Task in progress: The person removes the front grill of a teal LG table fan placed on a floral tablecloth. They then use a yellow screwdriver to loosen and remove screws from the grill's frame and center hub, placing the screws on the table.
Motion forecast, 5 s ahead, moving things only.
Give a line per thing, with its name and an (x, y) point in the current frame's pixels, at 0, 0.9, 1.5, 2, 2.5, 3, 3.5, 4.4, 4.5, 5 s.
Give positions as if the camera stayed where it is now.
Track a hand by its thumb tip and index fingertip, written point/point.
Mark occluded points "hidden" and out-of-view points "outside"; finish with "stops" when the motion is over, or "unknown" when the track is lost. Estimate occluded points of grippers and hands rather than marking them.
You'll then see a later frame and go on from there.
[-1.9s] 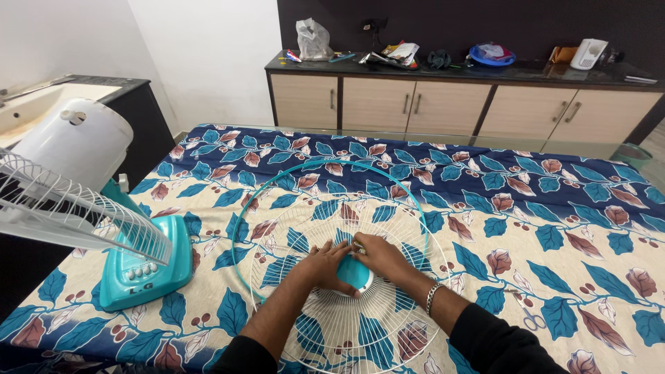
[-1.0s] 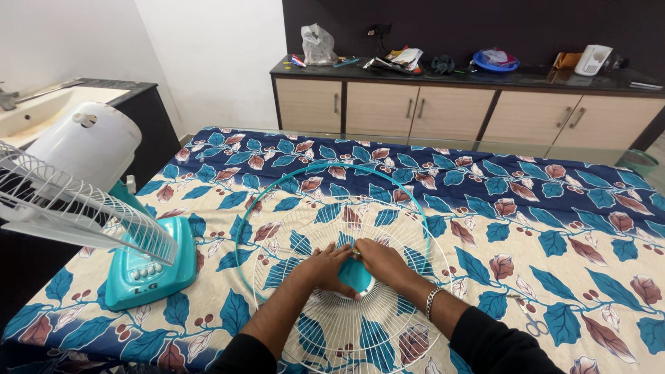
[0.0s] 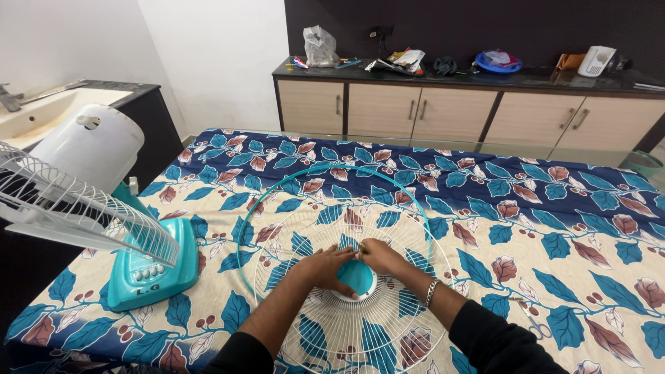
yellow screwdriver: (359, 252) (370, 261) (369, 263) (368, 260) (370, 261) (358, 250) (340, 259) stops
left hand: (353, 302)/(356, 253) (354, 264)/(351, 260) (355, 268)/(356, 253) (359, 261)/(354, 251) (352, 273)/(354, 264) (338, 311)/(337, 258) (337, 311)/(330, 259) stops
right hand: (355, 256)/(362, 255) (372, 270)/(370, 260) (368, 276)/(373, 266) (367, 276)/(371, 264) (368, 275)/(371, 263) (354, 253)/(356, 249) (336, 257)/(341, 259) (333, 266)/(340, 260) stops

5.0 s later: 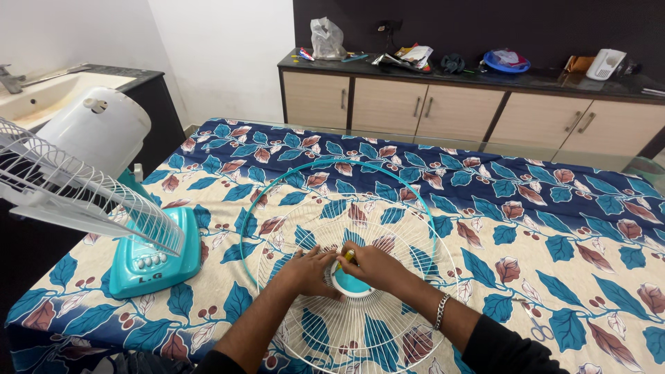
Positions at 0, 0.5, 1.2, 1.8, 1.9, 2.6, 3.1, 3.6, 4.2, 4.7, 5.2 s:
left hand: (342, 308)/(335, 253) (336, 270)/(342, 253) (337, 270)/(338, 262) (340, 272)/(342, 258) (339, 270)/(340, 260) (339, 268)/(339, 259) (343, 271)/(348, 243) (342, 272)/(344, 249) (340, 273)/(343, 252) (343, 278)/(344, 255) (333, 269)/(336, 256)
right hand: (339, 261)/(345, 257) (333, 261)/(335, 245) (332, 264)/(325, 244) (335, 262)/(323, 246) (334, 262)/(322, 247) (336, 265)/(325, 250) (339, 261)/(327, 247) (337, 260)/(327, 248) (338, 261)/(328, 246) (337, 263)/(330, 248) (334, 267)/(325, 252)

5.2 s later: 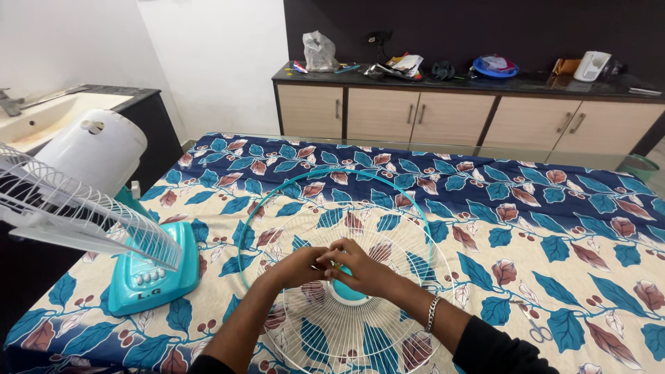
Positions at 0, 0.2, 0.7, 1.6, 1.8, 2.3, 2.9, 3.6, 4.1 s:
yellow screwdriver: (332, 266) (333, 264) (350, 254) (364, 259) (364, 262) (363, 269) stops
left hand: (328, 277)/(331, 264) (324, 283)/(332, 269) (325, 286)/(330, 283) (344, 283)/(352, 272) (353, 284)/(357, 268) (360, 294)/(356, 286) (363, 293)/(363, 284) (366, 290)/(368, 281) (372, 296)/(367, 280)
right hand: (328, 275)/(319, 261) (329, 274)/(322, 251) (346, 253)/(338, 240) (360, 262)/(356, 247) (361, 264)/(355, 250) (361, 271)/(355, 258) (357, 276)/(352, 263) (364, 282)/(352, 267) (365, 279)/(357, 268)

